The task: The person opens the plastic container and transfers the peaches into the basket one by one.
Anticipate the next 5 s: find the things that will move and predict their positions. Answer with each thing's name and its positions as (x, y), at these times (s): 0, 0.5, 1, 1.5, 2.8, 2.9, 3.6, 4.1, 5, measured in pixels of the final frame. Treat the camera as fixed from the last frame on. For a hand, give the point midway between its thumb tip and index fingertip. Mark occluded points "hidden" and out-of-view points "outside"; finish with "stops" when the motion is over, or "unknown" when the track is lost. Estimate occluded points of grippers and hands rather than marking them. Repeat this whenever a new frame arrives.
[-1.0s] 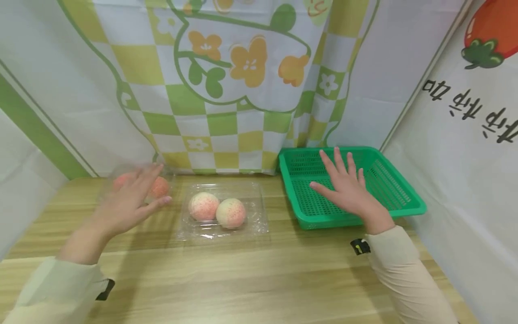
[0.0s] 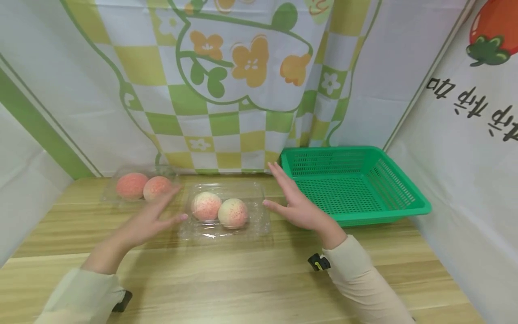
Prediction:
clear plastic clamshell container: (226, 213) (226, 213) (226, 213) (226, 214) (229, 221) (231, 223) (240, 246) (246, 253) (244, 253)
pale yellow-pink peach: (233, 213) (233, 213) (233, 213) (232, 214) (237, 222) (238, 224) (247, 244) (253, 251) (252, 248)
pale yellow-pink peach: (206, 206) (206, 206) (206, 206) (206, 207) (209, 214) (209, 216) (215, 235) (222, 242) (221, 240)
left hand: (180, 198) (184, 203) (186, 206) (186, 214) (187, 225) (186, 227) (190, 249) (195, 257) (191, 269)
right hand: (259, 181) (251, 193) (253, 202) (253, 211) (259, 217) (261, 220) (273, 241) (280, 247) (236, 252)

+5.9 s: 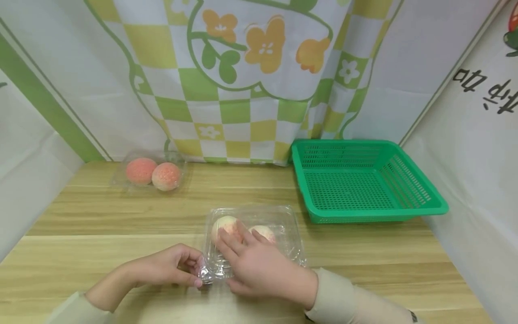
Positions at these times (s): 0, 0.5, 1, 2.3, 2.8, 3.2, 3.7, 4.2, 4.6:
right hand: (215, 256) (214, 259) (214, 260) (265, 251) (267, 245) (273, 238) (277, 237) (274, 234) (273, 228)

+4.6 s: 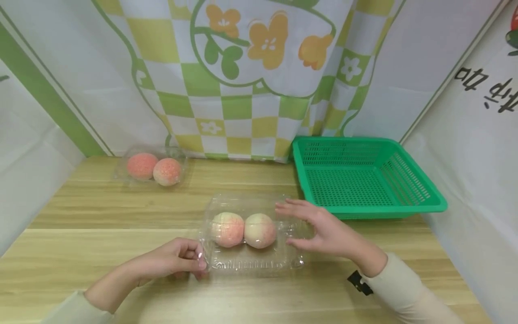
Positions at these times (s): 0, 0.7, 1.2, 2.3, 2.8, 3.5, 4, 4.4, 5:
left hand: (197, 264) (198, 261) (196, 261) (196, 261) (196, 261) (196, 262) (197, 258) (199, 249) (200, 235)
right hand: (274, 224) (274, 193) (274, 169) (278, 147) (281, 146) (275, 151) (273, 157) (272, 174) (258, 204)

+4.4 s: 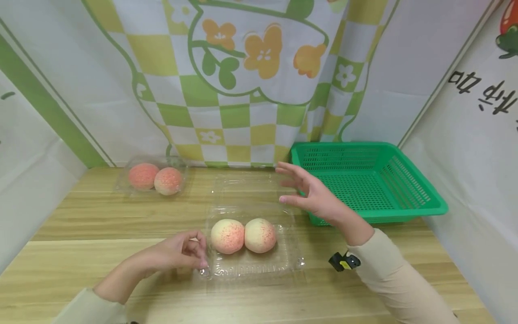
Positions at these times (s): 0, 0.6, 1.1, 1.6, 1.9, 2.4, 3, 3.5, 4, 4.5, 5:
pale yellow-pink peach: (260, 235) (260, 235) (260, 236) (260, 238) (259, 240) (259, 240) (262, 234) (265, 225) (270, 207) (285, 194) (303, 191)
left hand: (199, 256) (200, 242) stops
right hand: (270, 180) (257, 210) (250, 226) (245, 234) (245, 236) (246, 237) (248, 231) (252, 221) (258, 206) (272, 192) (290, 187)

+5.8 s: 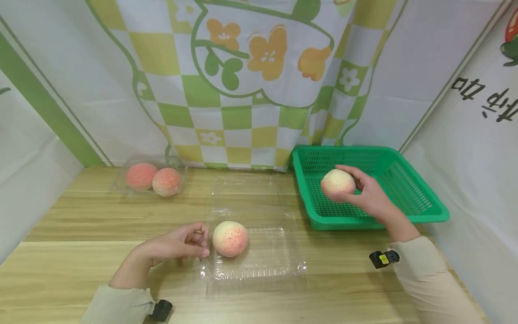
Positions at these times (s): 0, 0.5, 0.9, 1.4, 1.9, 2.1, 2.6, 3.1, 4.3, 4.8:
pale yellow-pink peach: (338, 185) (346, 186) (348, 188) (350, 194) (351, 198) stops
right hand: (326, 179) (335, 179) (336, 182) (337, 187) (338, 191) (337, 192) (337, 192) (339, 184) (323, 163) (292, 173)

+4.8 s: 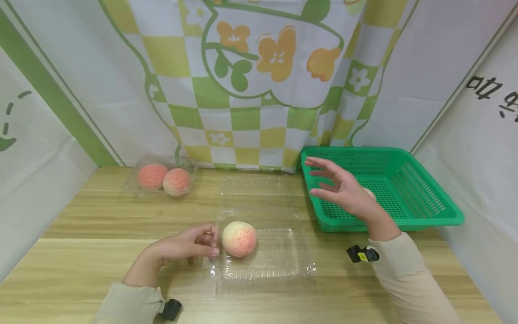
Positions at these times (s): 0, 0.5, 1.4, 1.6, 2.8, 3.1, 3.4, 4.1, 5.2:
pale yellow-pink peach: (239, 238) (239, 238) (239, 239) (239, 240) (238, 253) (238, 255) (240, 255) (246, 251) (268, 225)
right hand: (301, 174) (271, 198) (240, 232) (238, 233) (231, 248) (231, 250) (233, 251) (239, 247) (261, 222)

